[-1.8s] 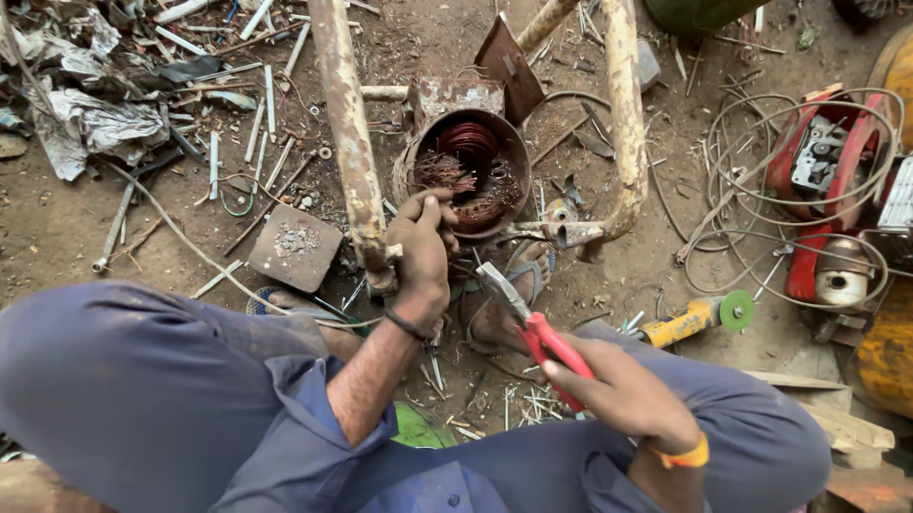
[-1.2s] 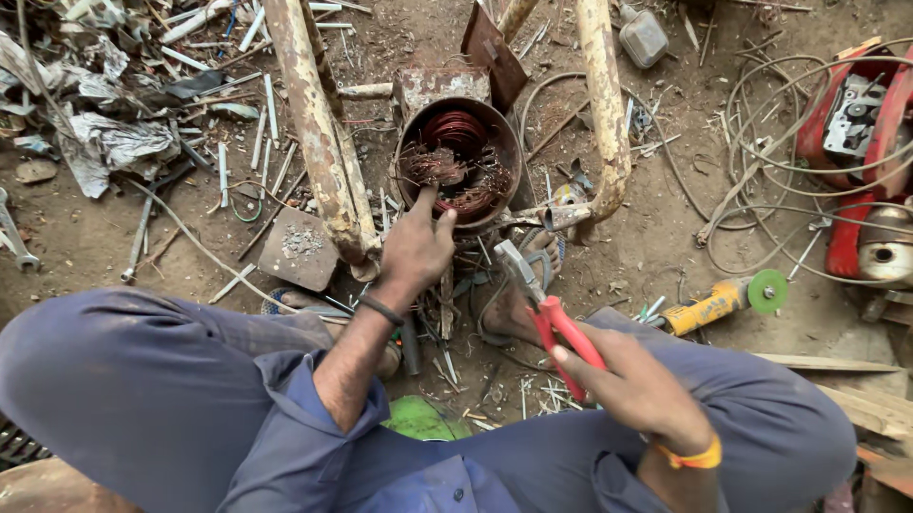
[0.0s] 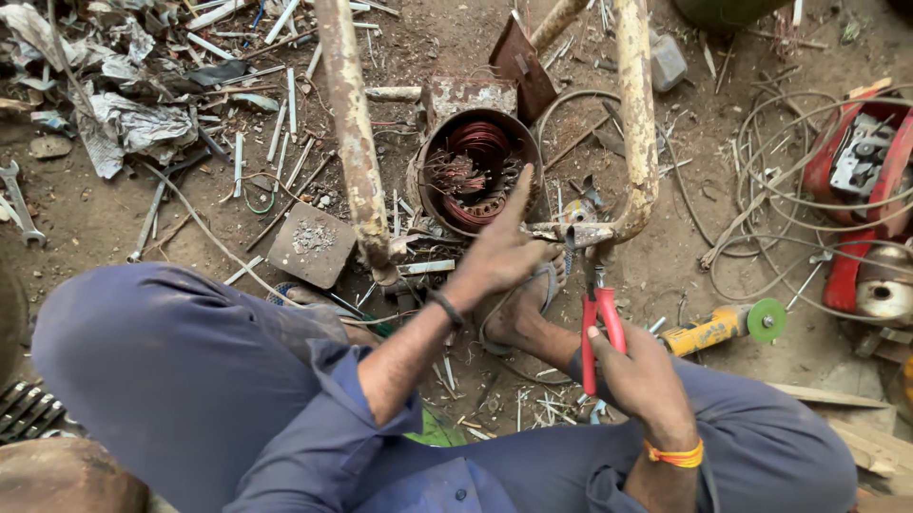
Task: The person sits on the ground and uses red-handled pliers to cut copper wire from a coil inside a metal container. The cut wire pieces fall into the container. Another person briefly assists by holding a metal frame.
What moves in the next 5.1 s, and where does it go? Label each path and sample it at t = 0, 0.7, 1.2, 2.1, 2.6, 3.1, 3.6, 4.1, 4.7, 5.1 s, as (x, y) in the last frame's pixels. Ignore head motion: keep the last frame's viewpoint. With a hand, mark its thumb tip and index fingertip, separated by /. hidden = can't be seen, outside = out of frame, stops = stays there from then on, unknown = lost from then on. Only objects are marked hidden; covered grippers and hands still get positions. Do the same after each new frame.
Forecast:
red-handled pliers: (599, 304) (546, 338) (536, 336) (562, 333) (557, 333) (534, 327) (522, 330) (510, 319) (507, 301) (498, 268)
left hand: (533, 248)/(518, 162) (470, 213)/(469, 220) (475, 214)/(473, 217) (548, 270)/(524, 195) (557, 263)/(512, 181) (464, 224)/(473, 212) (464, 208)/(464, 204) (460, 185)/(455, 184) (464, 180)/(470, 174) (465, 197)/(480, 182)
right hand: (593, 332)/(599, 342) (552, 372)/(558, 366) (543, 371)/(552, 372) (563, 361)/(571, 365) (558, 359)/(573, 370) (541, 365)/(537, 330) (526, 370)/(527, 357) (508, 353)/(504, 342) (506, 335)/(497, 319) (500, 298)/(494, 294)

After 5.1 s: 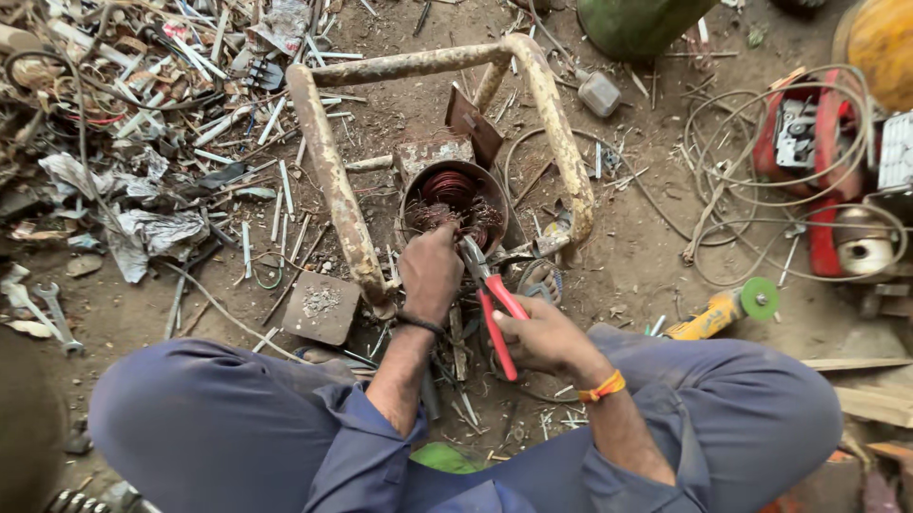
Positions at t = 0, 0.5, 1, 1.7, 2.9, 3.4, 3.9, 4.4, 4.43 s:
red-handled pliers: (489, 292) (491, 284) (492, 278) (493, 252) (492, 257) stops
left hand: (446, 235)/(457, 220) (453, 226)/(463, 214) (462, 223)/(467, 214) (473, 226)/(463, 221) (471, 216)/(469, 225) (475, 225)/(468, 216) (474, 237)/(470, 223) stops
right hand: (496, 318)/(490, 317) (499, 308)/(491, 305) (475, 293)/(472, 279) (472, 271)/(474, 266) (467, 271)/(465, 262) (482, 274)/(478, 269) (503, 277)/(514, 280) (477, 266)/(479, 289) (480, 269)/(482, 292)

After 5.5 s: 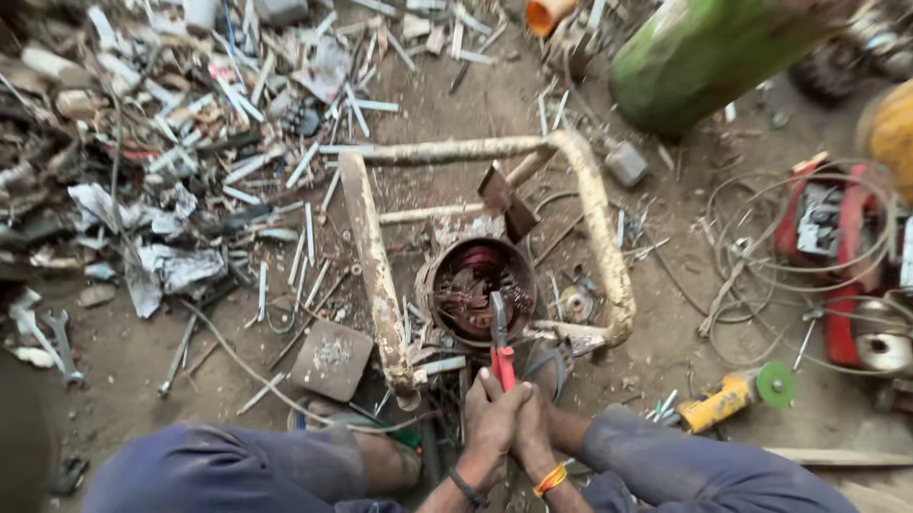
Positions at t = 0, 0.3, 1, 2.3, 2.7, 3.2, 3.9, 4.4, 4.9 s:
red-handled pliers: (501, 355) (500, 356) (512, 375) (536, 394) (517, 383) (507, 395) (500, 376) (512, 342) (508, 348)
left hand: (523, 387)/(510, 390) (520, 379)/(498, 373) (502, 334)/(479, 292) (510, 348)/(468, 297) (524, 334)/(498, 283) (474, 319)/(478, 323) (472, 317)/(476, 311) (482, 309)/(483, 314) (483, 321)/(480, 314)
right hand: (477, 383)/(493, 402) (478, 377)/(481, 389) (493, 389)/(496, 415) (529, 418)/(515, 412) (491, 381)/(480, 389) (472, 400)/(456, 414) (490, 402)/(495, 420) (494, 355)/(495, 374) (489, 371)/(500, 376)

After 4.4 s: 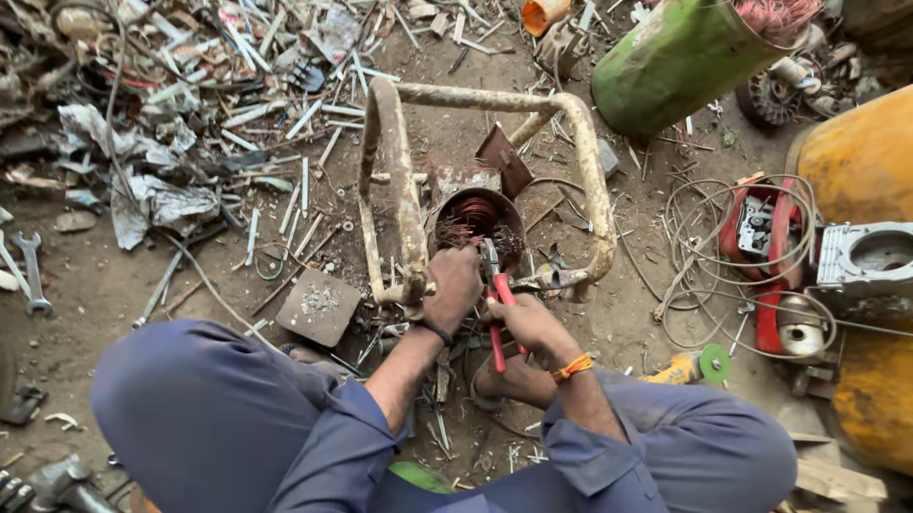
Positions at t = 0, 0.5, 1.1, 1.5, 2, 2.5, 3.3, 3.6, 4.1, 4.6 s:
red-handled pliers: (499, 289) (496, 294) (500, 321) (492, 347) (479, 354) (468, 363) (493, 351) (511, 339) (507, 343) (495, 329)
left hand: (477, 252)/(477, 257) (476, 264)/(474, 258) (465, 266)/(469, 258) (464, 290)/(465, 244) (456, 267)/(454, 272) (454, 269)/(449, 280) (462, 261)/(463, 264) (456, 295)/(469, 262) (461, 312)/(465, 271) (459, 301)/(469, 243)
right hand: (483, 298)/(481, 319) (477, 313)/(486, 319) (498, 336)/(484, 336) (488, 364)/(477, 355) (475, 372)/(461, 380) (461, 386)/(454, 387) (485, 384)/(476, 373) (499, 367)/(490, 356) (495, 373)/(487, 360) (488, 360)/(482, 347)

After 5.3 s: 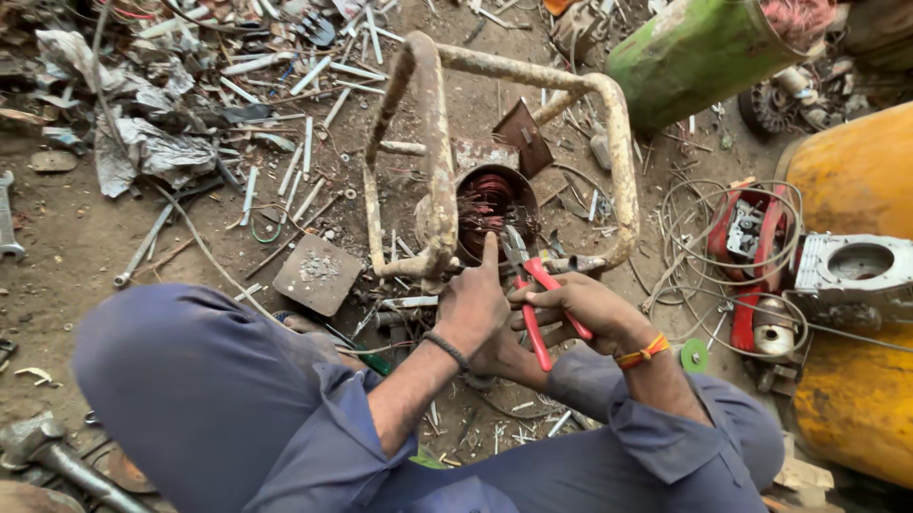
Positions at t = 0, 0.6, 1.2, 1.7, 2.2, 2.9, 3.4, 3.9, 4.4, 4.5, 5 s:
red-handled pliers: (528, 278) (514, 259) (504, 269) (503, 274) (539, 308) (530, 320) (497, 329) (506, 288) (500, 282) (497, 277) (491, 286)
left hand: (501, 293)/(480, 235) (491, 287)/(482, 259) (549, 300)/(490, 292) (536, 306)/(484, 283) (507, 272)/(478, 239) (458, 260)/(456, 236) (461, 234)/(459, 235) (475, 238)/(485, 231) (489, 235)/(482, 226) (501, 279)/(470, 283) (516, 313)/(475, 302)
right hand: (531, 296)/(514, 299) (510, 262)/(500, 270) (488, 277)/(477, 283) (504, 286)/(486, 281) (537, 330)/(516, 318) (530, 335)/(511, 324) (493, 349)/(486, 346) (502, 296)/(496, 313) (488, 287)/(472, 303) (486, 283)/(468, 297) (466, 290)/(451, 287)

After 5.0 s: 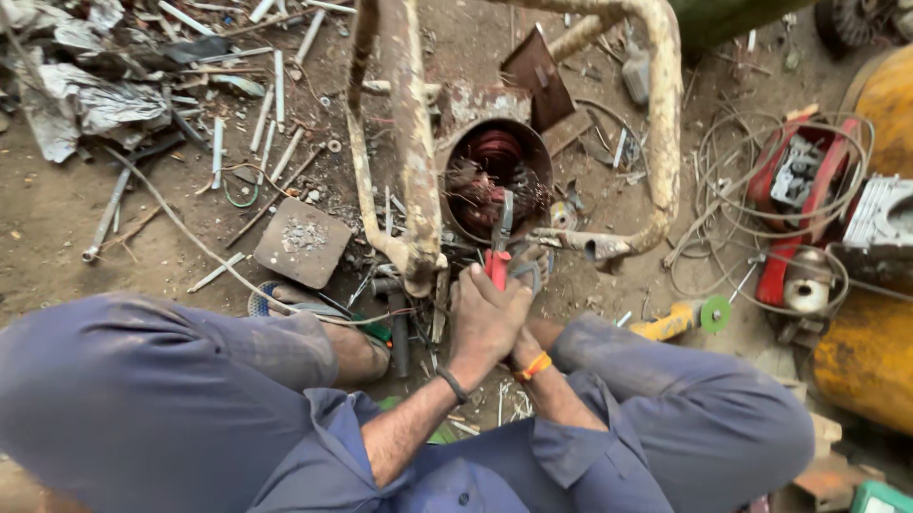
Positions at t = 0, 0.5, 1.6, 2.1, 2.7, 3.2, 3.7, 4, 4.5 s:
red-handled pliers: (496, 258) (506, 276) (500, 246) (565, 278) (561, 307) (550, 309) (479, 299) (489, 274) (508, 259)
left hand: (523, 290)/(478, 274) (513, 263)/(481, 242) (492, 248)/(488, 272) (493, 209)/(503, 205) (457, 205)/(474, 193) (476, 158)/(456, 169) (476, 279)/(459, 280) (480, 270)/(477, 295) (496, 254)/(525, 282)
right hand: (468, 264)/(451, 258) (512, 278)/(481, 281) (481, 244)/(473, 261) (564, 293)/(537, 270) (556, 321)/(538, 302) (540, 327)/(519, 321) (471, 327)/(463, 324) (488, 302)/(483, 294) (506, 275)/(504, 278)

